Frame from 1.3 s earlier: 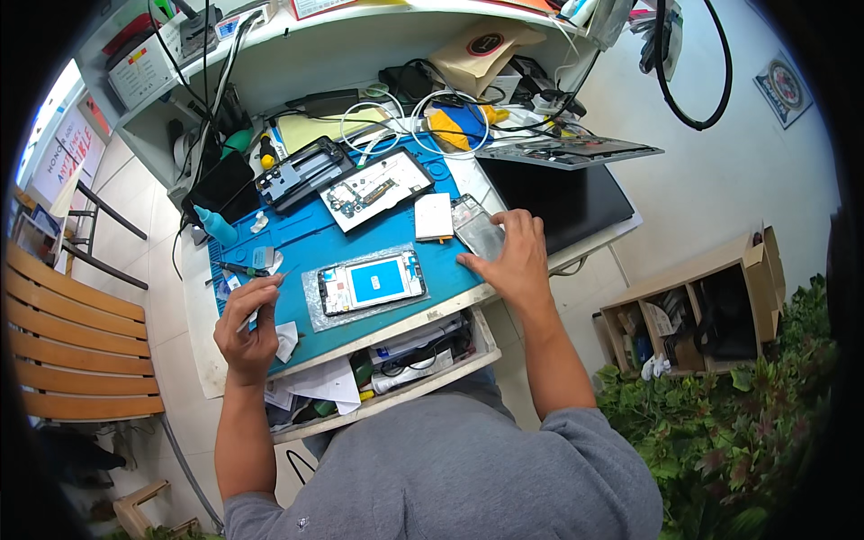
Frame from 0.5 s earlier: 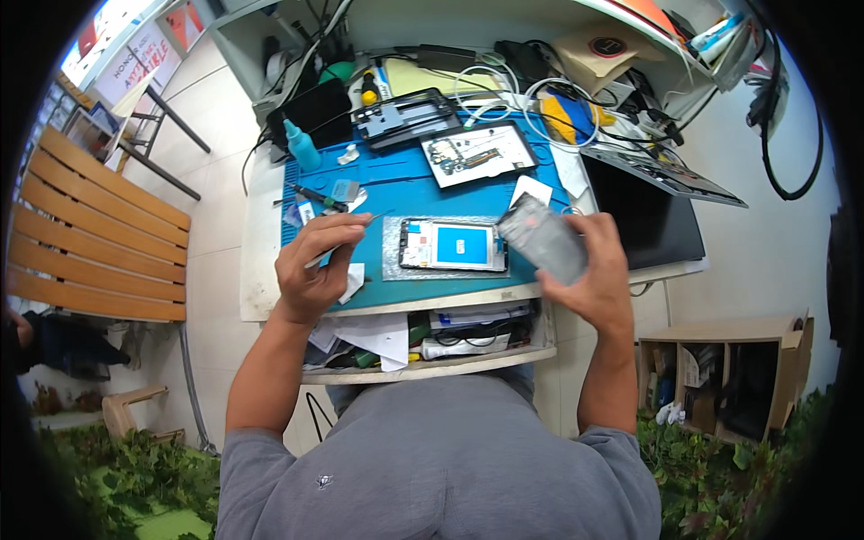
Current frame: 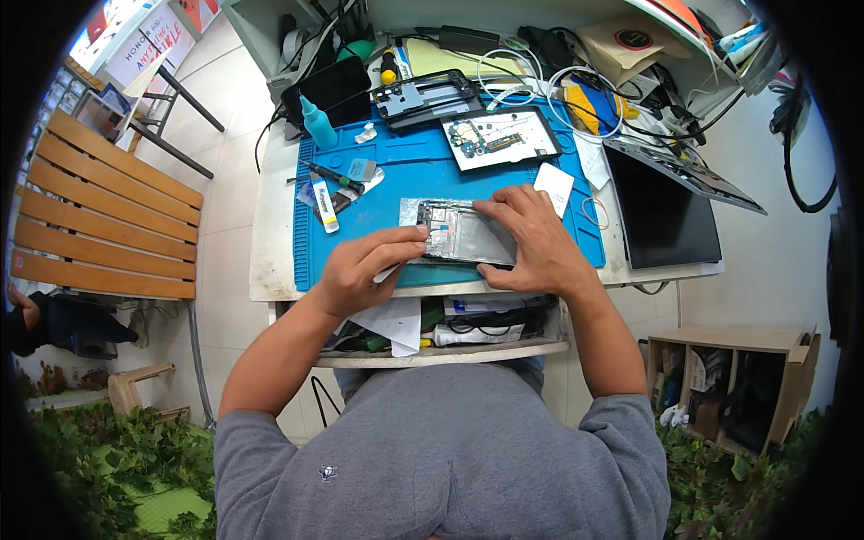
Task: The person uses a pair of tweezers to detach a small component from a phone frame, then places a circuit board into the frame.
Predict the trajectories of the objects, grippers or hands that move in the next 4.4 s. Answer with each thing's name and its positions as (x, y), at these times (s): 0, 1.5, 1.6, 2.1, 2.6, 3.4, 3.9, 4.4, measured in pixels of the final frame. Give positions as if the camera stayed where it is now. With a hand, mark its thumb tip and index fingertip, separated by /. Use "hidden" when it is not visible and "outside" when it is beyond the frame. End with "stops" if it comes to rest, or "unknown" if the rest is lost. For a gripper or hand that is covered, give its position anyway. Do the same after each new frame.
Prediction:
metal tweezers: (390, 270) (401, 270) (400, 270) (371, 248) (317, 210) (376, 203) (392, 201) (395, 213)
grey metal phone frame: (473, 235) (471, 234) (471, 234) (467, 234) (513, 213) (499, 226) (488, 231) (487, 231)
left hand: (405, 259)/(421, 248) (409, 261)/(427, 250) (408, 261)/(426, 250) (400, 241)/(402, 232) (348, 210)/(339, 197) (389, 217)/(391, 198) (399, 216)/(405, 199) (401, 219)/(411, 208)
right hand: (486, 269)/(482, 205) (474, 263)/(454, 226) (474, 263)/(452, 228) (477, 261)/(458, 191) (519, 240)/(519, 170) (506, 251)/(502, 185) (496, 257)/(488, 191) (495, 259)/(492, 192)

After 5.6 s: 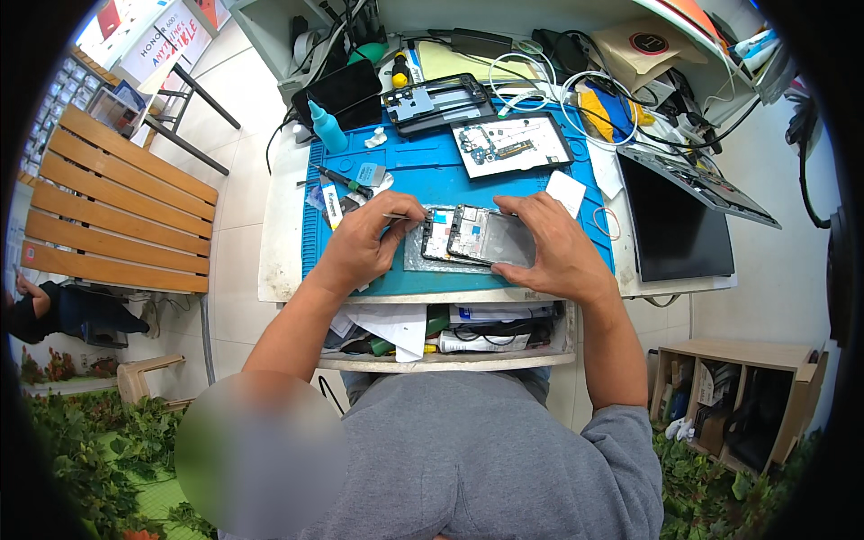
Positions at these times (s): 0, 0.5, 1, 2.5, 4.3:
metal tweezers: (401, 217) (402, 214) (402, 213) (407, 181) (405, 187)
left hand: (408, 227)/(417, 214) (406, 226)/(415, 214) (406, 225)/(415, 213) (431, 195)/(421, 186) (429, 199)/(421, 193)

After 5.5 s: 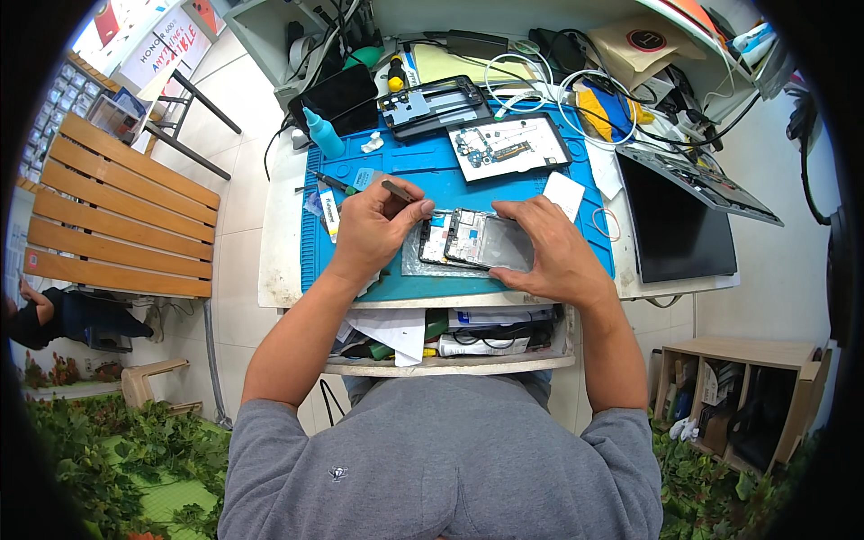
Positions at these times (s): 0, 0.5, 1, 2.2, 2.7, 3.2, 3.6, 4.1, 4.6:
grey metal phone frame: (493, 242) (494, 242) (495, 243) (495, 243) (489, 243) (480, 244) (471, 244) stops
left hand: (428, 206)/(420, 200) (428, 210)/(422, 204) (424, 215)/(423, 210) (412, 203)/(403, 194) (416, 207)/(405, 196) (414, 206)/(406, 198) (411, 205)/(403, 199) (410, 207)/(402, 200) (426, 192)/(407, 194)

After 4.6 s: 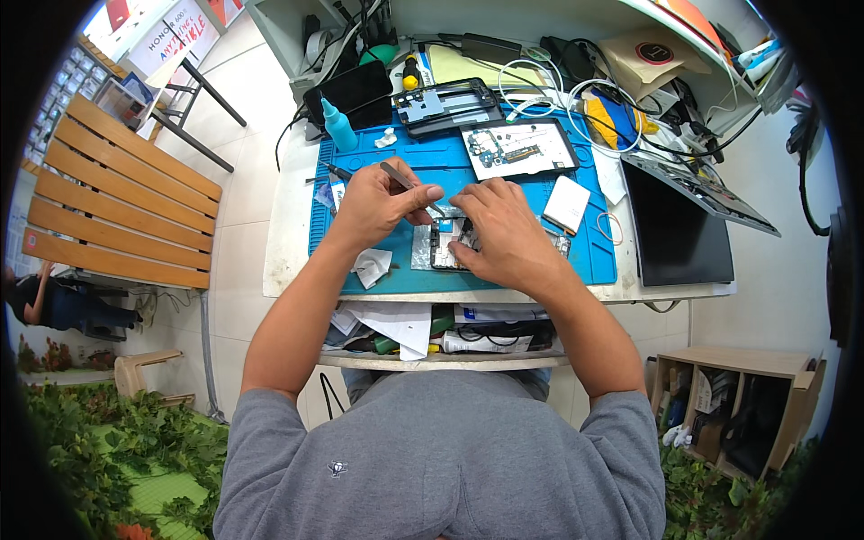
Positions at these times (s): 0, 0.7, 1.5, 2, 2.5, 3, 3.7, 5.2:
metal tweezers: (406, 185) (410, 182) (407, 188) (409, 196) (394, 188) (391, 193) (427, 239) (414, 196)
grey metal phone frame: (478, 240) (477, 240) (477, 240) (478, 242) (485, 246) (484, 246) (498, 252) (503, 238)
left hand: (438, 188)/(419, 190) (443, 184)/(418, 193) (440, 193)/(417, 201) (439, 205)/(421, 204) (426, 191)/(408, 194) (411, 174)/(411, 200) (423, 225)/(443, 227) (436, 203)/(435, 194)
right hand: (456, 243)/(455, 203) (456, 244)/(454, 205) (452, 240)/(450, 221) (450, 233)/(450, 217) (455, 228)/(449, 225) (461, 225)/(453, 224) (462, 219)/(453, 213) (494, 260)/(497, 208)

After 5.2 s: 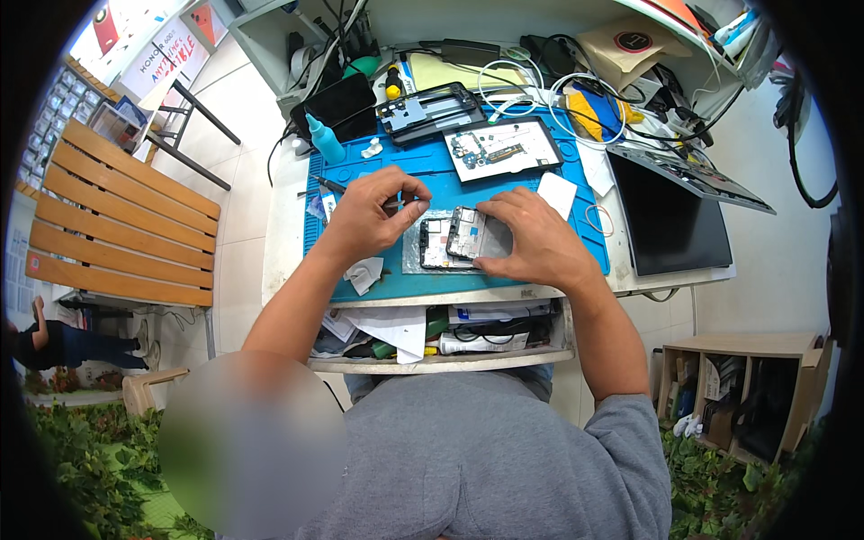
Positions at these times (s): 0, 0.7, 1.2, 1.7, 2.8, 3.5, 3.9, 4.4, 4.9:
metal tweezers: (401, 202) (425, 228) (424, 229) (439, 224) (430, 244) (308, 216) (271, 239) (291, 229) (297, 193)
grey metal phone frame: (491, 238) (497, 244) (498, 244) (497, 249) (496, 243) (427, 242) (365, 251) (363, 243) (363, 243)
left hand: (423, 208)/(421, 199) (446, 231)/(459, 221) (442, 232)/(459, 223) (440, 234)/(461, 222) (426, 245)/(461, 225) (356, 229)/(364, 218) (308, 243)/(314, 234) (315, 231)/(302, 221) (282, 155)/(315, 183)
right hand: (484, 260)/(484, 209) (483, 271)/(479, 192) (482, 272)/(479, 193) (481, 273)/(473, 228) (486, 271)/(481, 194) (528, 224)/(541, 159) (535, 238)/(533, 226) (544, 236)/(540, 221) (546, 249)/(544, 237)

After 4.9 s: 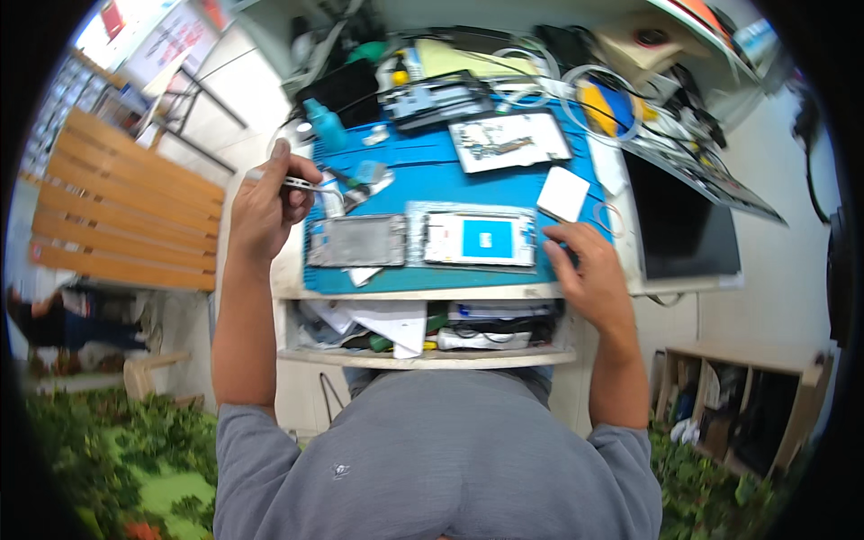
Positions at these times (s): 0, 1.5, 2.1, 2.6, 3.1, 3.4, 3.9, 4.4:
metal tweezers: (293, 182) (485, 206) (485, 207) (483, 206) (484, 209) (484, 213) (487, 260) (480, 252)
left hand: (277, 144)/(312, 172) (490, 209)/(483, 204) (493, 211)/(485, 206) (491, 214)/(489, 206) (492, 214)/(485, 208) (493, 225)/(491, 214) (489, 264)/(498, 253) (484, 262)/(499, 251)
right hand: (551, 246)/(550, 233) (524, 256)/(535, 240) (525, 255)/(534, 238) (526, 261)/(534, 237) (525, 262)/(533, 238) (526, 263)/(533, 237) (524, 272)/(534, 242) (523, 273)/(534, 247)

